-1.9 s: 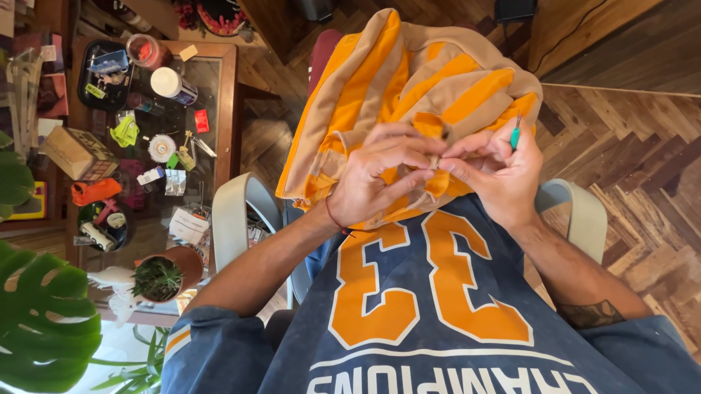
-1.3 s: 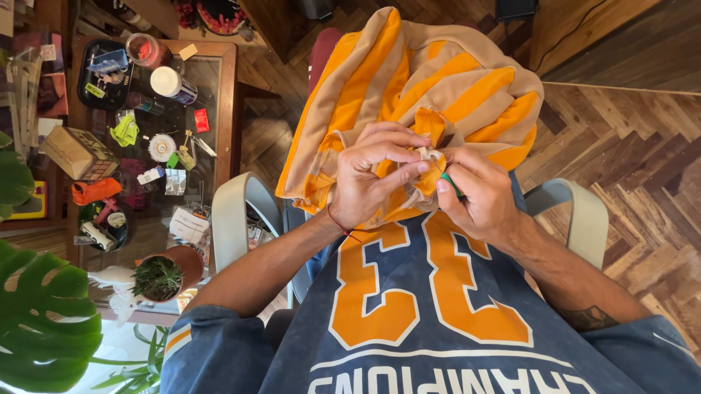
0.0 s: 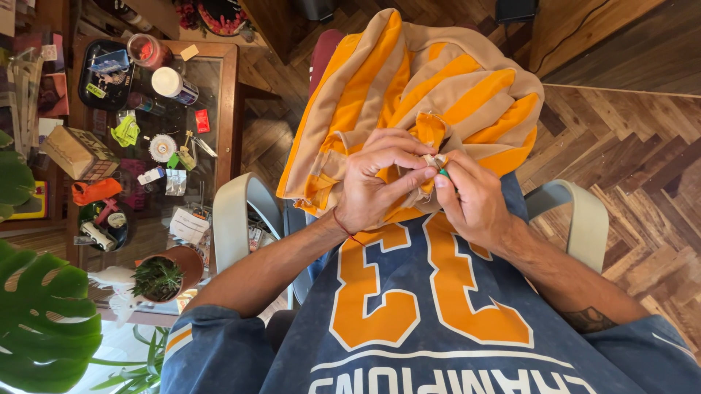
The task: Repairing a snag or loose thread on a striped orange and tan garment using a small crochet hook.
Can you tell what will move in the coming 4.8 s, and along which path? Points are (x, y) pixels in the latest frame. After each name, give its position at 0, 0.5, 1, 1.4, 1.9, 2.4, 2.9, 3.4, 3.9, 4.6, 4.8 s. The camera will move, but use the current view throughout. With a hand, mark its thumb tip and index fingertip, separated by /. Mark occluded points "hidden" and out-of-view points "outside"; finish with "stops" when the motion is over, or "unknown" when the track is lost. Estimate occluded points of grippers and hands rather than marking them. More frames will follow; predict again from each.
small green-handled hook tool: (444, 173) (486, 151) (507, 133) (494, 148) (500, 144) (481, 158) (445, 183) (446, 180) (441, 172) (508, 125) (503, 140)
left hand: (435, 174)/(429, 168) (435, 172)/(429, 165) (432, 171)/(427, 163) (433, 168)/(425, 158) (431, 166)/(427, 159) (433, 168)/(425, 160) (428, 164)/(418, 157) (428, 161)/(419, 157) (432, 167)/(426, 162) stops
right hand: (439, 172)/(443, 186) (458, 160)/(465, 169) (443, 159)/(491, 161) (434, 164)/(478, 174) (438, 157)/(481, 170) (463, 167)/(469, 178) (438, 181)/(453, 199) (442, 178)/(453, 196) (439, 173)/(446, 193) (444, 148)/(493, 155) (435, 157)/(484, 164)

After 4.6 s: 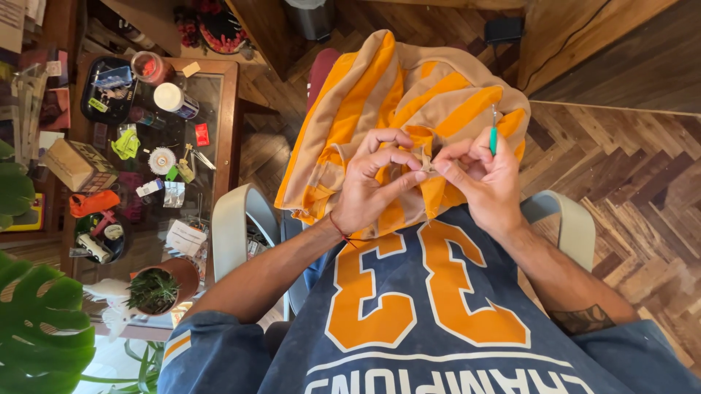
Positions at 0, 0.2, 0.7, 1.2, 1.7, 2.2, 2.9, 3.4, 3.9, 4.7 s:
small green-handled hook tool: (494, 137) (490, 151) (484, 149) (478, 138) (425, 179) (429, 174) stops
right hand: (436, 158)/(482, 164) (428, 167)/(473, 173) (427, 174)/(471, 174) (431, 164)/(472, 161) (419, 179)/(434, 199) (425, 175)/(443, 200) (423, 178)/(431, 206) (426, 177)/(433, 205) (424, 180)/(439, 204) (431, 170)/(434, 201)

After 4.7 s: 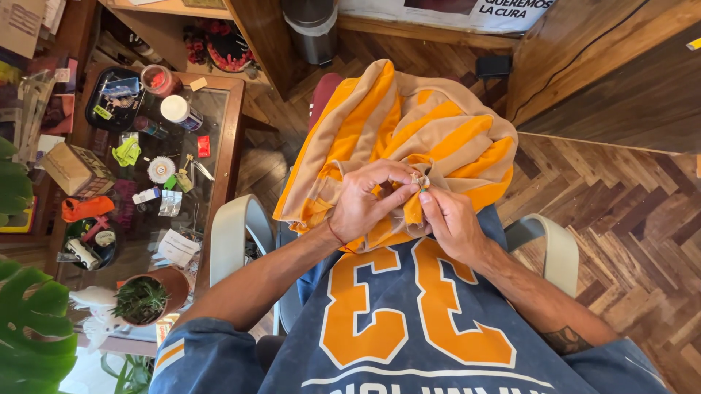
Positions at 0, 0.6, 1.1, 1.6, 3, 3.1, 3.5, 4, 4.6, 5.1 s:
small green-handled hook tool: (423, 190) (467, 162) (462, 175) (469, 175) (434, 195) (435, 200) (432, 205) (429, 203) (470, 182) (482, 169)
right hand: (425, 190)/(428, 220) (422, 188)/(461, 185) (412, 199)/(452, 199) (418, 187)/(457, 194) (434, 199)/(443, 222) (434, 202)/(446, 227) (430, 207)/(447, 231) (428, 205)/(445, 230) (451, 186)/(457, 200) (429, 186)/(470, 189)

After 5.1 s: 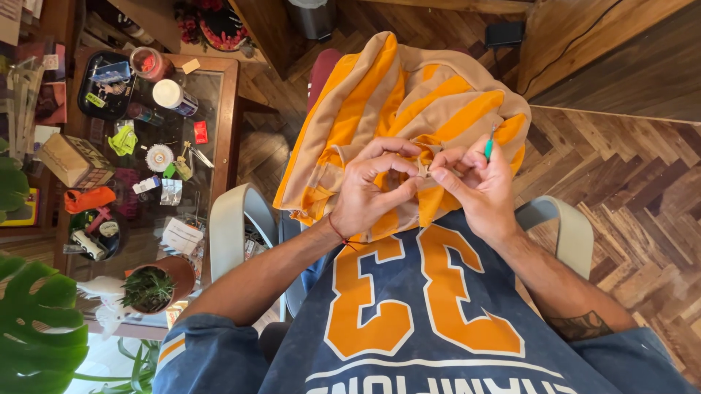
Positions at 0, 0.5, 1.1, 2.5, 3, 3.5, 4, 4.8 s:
small green-handled hook tool: (490, 147) (488, 154) (442, 194) (492, 156) (475, 166) (437, 191) (436, 189) (500, 151)
right hand: (433, 166)/(476, 169) (433, 173)/(475, 174) (440, 195)/(451, 212) (432, 177)/(478, 182) (452, 181)/(470, 191) (437, 192)/(443, 209) (437, 191)/(444, 207) (444, 167)/(487, 176)

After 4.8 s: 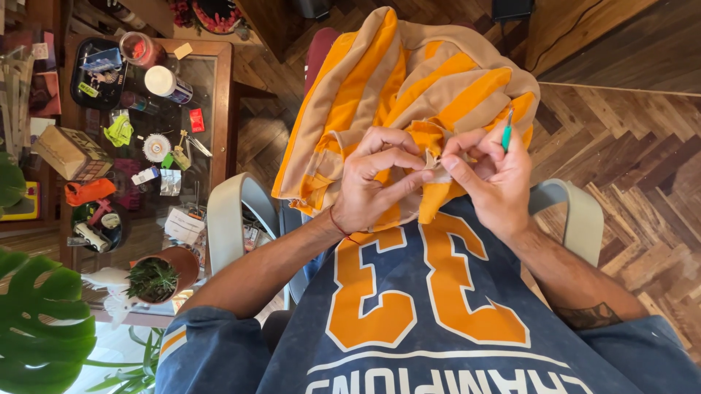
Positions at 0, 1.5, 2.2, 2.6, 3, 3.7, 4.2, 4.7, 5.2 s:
small green-handled hook tool: (507, 135) (449, 193) (444, 187) (472, 170) (500, 153) (508, 150) (448, 189) stops
left hand: (431, 173)/(424, 168) (429, 182)/(423, 176) (433, 187)/(429, 181) (438, 188)/(434, 184) (434, 177)/(428, 172) (437, 185)/(429, 175) (428, 178)/(419, 169) (428, 178)/(420, 169) (432, 182)/(423, 173)
right hand: (447, 153)/(493, 162) (441, 191)/(451, 200) (441, 185)/(446, 196) (468, 171)/(461, 185) (443, 170)/(487, 175) (444, 168)/(487, 175) (445, 191)/(450, 200) (437, 187)/(450, 200) (439, 186)/(448, 198)

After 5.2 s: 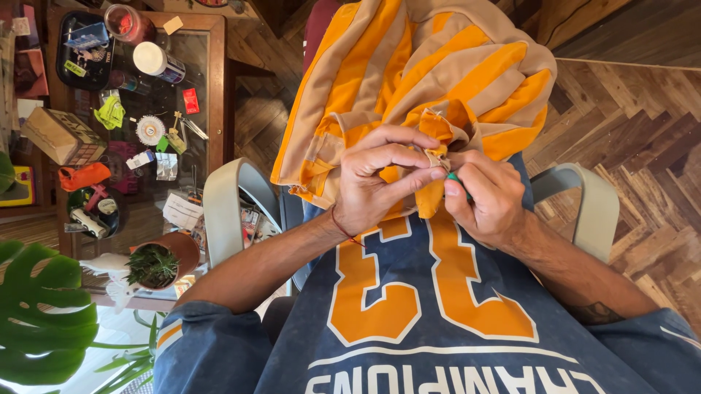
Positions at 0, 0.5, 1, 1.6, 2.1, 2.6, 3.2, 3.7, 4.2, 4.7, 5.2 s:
small green-handled hook tool: (453, 177) (452, 175) (506, 153) (534, 144) (539, 133) (529, 162) (534, 131) (515, 126) (466, 193) (465, 189) (462, 187)
right hand: (449, 178)/(458, 189) (453, 176)/(451, 189) (461, 166)/(486, 172) (456, 157)/(511, 162) (460, 155)/(515, 155) (452, 168)/(508, 173) (458, 158)/(513, 151) (467, 161)/(501, 155) (456, 191)/(464, 204) (461, 185)/(461, 201) (462, 184)/(456, 199)

